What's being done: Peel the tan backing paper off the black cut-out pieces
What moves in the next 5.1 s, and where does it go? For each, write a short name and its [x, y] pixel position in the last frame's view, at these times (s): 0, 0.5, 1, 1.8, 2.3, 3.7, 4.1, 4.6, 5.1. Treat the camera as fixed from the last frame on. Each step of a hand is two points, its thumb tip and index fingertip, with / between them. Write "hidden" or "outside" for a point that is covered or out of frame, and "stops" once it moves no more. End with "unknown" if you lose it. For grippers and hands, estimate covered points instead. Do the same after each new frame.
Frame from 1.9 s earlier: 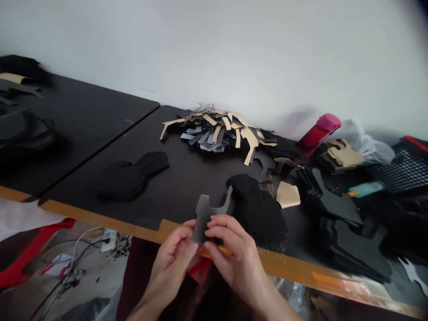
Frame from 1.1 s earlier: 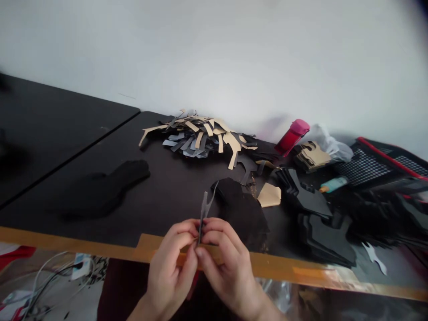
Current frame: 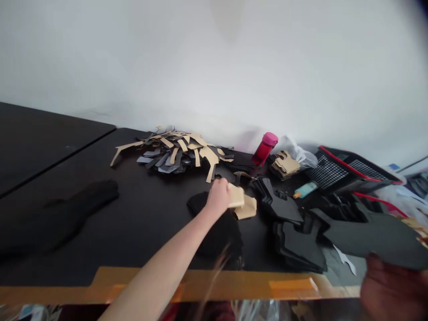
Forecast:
dark grey cut-out piece: hidden [164, 251] [127, 257] [139, 261] [143, 255] [127, 239] [124, 244] [120, 248] [120, 247]
tan backing paper: [234, 196] [262, 237] stops
black fabric piece: hidden hidden [50, 222] [42, 219] [125, 249] [148, 225] stops
left hand: [232, 188]/[230, 184] [167, 224]/[172, 222] [34, 223]/[33, 208] [29, 212]/[33, 206] [108, 244]/[117, 233] [116, 251]/[125, 242] [112, 253]/[126, 243] [116, 257]/[125, 246] [113, 260]/[124, 247]

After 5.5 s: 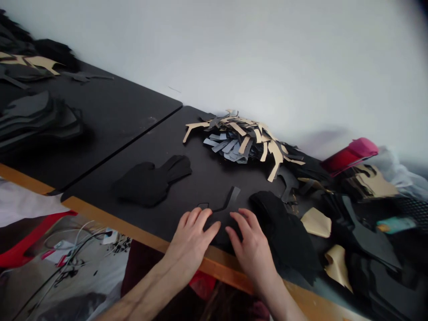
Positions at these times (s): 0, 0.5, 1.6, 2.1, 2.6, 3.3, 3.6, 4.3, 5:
dark grey cut-out piece: [221, 223] [219, 220] [215, 224] [215, 239] [361, 275] [405, 296] stops
black fabric piece: [221, 220] [221, 223] [217, 228] [219, 245] [370, 283] hidden hidden hidden hidden
black fabric piece: hidden hidden hidden hidden hidden [286, 236] [284, 234] [225, 219] [222, 212]
dark grey cut-out piece: [288, 181] [288, 181] [288, 181] [288, 181] [288, 181] [288, 181] [288, 181] [288, 179] [310, 193]
left hand: [201, 230]/[219, 223] [208, 234]/[225, 225] [197, 229]/[212, 203] [203, 224]/[201, 213] [277, 265]/[283, 246] [273, 249]/[280, 237] [279, 250]/[286, 238] [212, 234]/[214, 224] [234, 241]/[239, 228]
right hand: [233, 226]/[231, 214] [234, 198]/[238, 185] [229, 199]/[236, 183] [247, 218]/[242, 215] [425, 276]/[413, 265] [302, 257]/[300, 236] [300, 255]/[295, 241] [290, 188]/[283, 185] [324, 195]/[321, 196]

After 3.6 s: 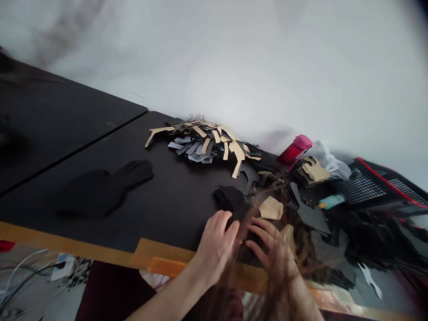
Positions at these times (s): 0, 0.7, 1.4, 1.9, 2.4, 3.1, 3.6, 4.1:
black fabric piece: [241, 223] [187, 219] [181, 214] stops
dark grey cut-out piece: [249, 176] [249, 175] [257, 184] [202, 205] [205, 211] [320, 232] [262, 233] [198, 235]
tan backing paper: hidden hidden [256, 185] hidden hidden [259, 219] [296, 227] [299, 226]
left hand: [235, 238]/[239, 226] [171, 235]/[174, 225] [188, 236]/[191, 223] [197, 220]/[197, 223] [197, 230]/[199, 231] [244, 208]/[241, 212] [305, 233]/[301, 224] [180, 235]/[184, 223]
right hand: [252, 239]/[249, 228] [250, 183]/[245, 181] [265, 183]/[264, 184] [205, 235]/[201, 224] [208, 238]/[205, 233] [349, 234]/[343, 238] unknown

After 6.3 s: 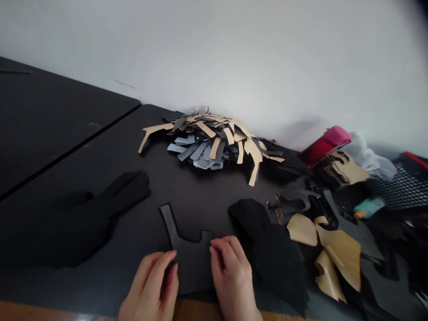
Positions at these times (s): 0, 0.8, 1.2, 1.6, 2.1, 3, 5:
black fabric piece: [191, 254] [191, 254] [191, 254] [191, 254] [191, 254] [192, 271] [315, 293]
dark grey cut-out piece: [192, 260] [189, 268] [191, 272] [191, 274] [187, 284] [181, 286] outside
left hand: [173, 267]/[176, 253] [170, 268]/[178, 255] [173, 265]/[178, 255] [176, 265]/[177, 256] [176, 267]/[171, 256] [175, 271]/[176, 253] outside/[229, 290]
right hand: [219, 247]/[210, 245] [215, 248]/[209, 248] [213, 255]/[211, 246] [211, 258]/[212, 247] [211, 258]/[211, 252] [168, 210]/[164, 209] [367, 269]/[340, 244]

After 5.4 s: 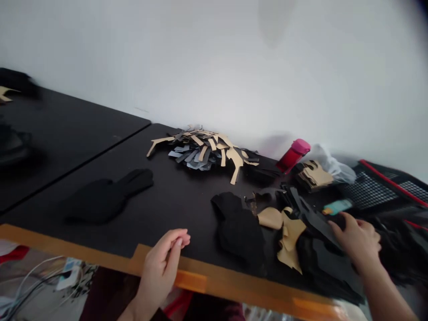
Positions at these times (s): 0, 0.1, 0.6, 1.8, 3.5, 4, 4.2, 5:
black fabric piece: [322, 226] [313, 221] hidden hidden hidden hidden hidden hidden
dark grey cut-out piece: [263, 198] [263, 198] [263, 198] [184, 226] hidden [281, 203] [276, 202] [183, 245]
black fabric piece: hidden hidden hidden [105, 197] [105, 197] [105, 197] [98, 193] [193, 212]
left hand: [180, 240]/[186, 234] [179, 242]/[184, 236] [177, 241]/[183, 236] [171, 243]/[174, 247] [224, 195]/[225, 187] [81, 215]/[90, 203] [69, 197]/[80, 184] [160, 240]/[165, 228]
right hand: [331, 211]/[330, 209] [317, 208]/[315, 205] [258, 189]/[255, 184] [181, 246]/[174, 242] unknown

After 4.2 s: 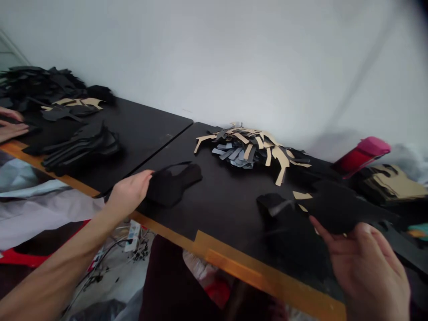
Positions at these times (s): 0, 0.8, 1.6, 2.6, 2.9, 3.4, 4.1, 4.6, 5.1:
dark grey cut-out piece: [338, 210] [235, 234] [233, 220] stops
black fabric piece: [167, 181] [241, 207] stops
left hand: [153, 182]/[158, 173] [222, 229]/[221, 219] [222, 214]/[221, 208] [218, 211]/[222, 207] [219, 216]/[221, 209] [220, 211]/[224, 208] [221, 213]/[220, 209] [219, 217]/[219, 208] [221, 222]/[232, 220]
right hand: [357, 222]/[360, 226] [244, 264]/[244, 247] [248, 222]/[241, 213] [246, 226]/[241, 214] [246, 221]/[242, 210] stops

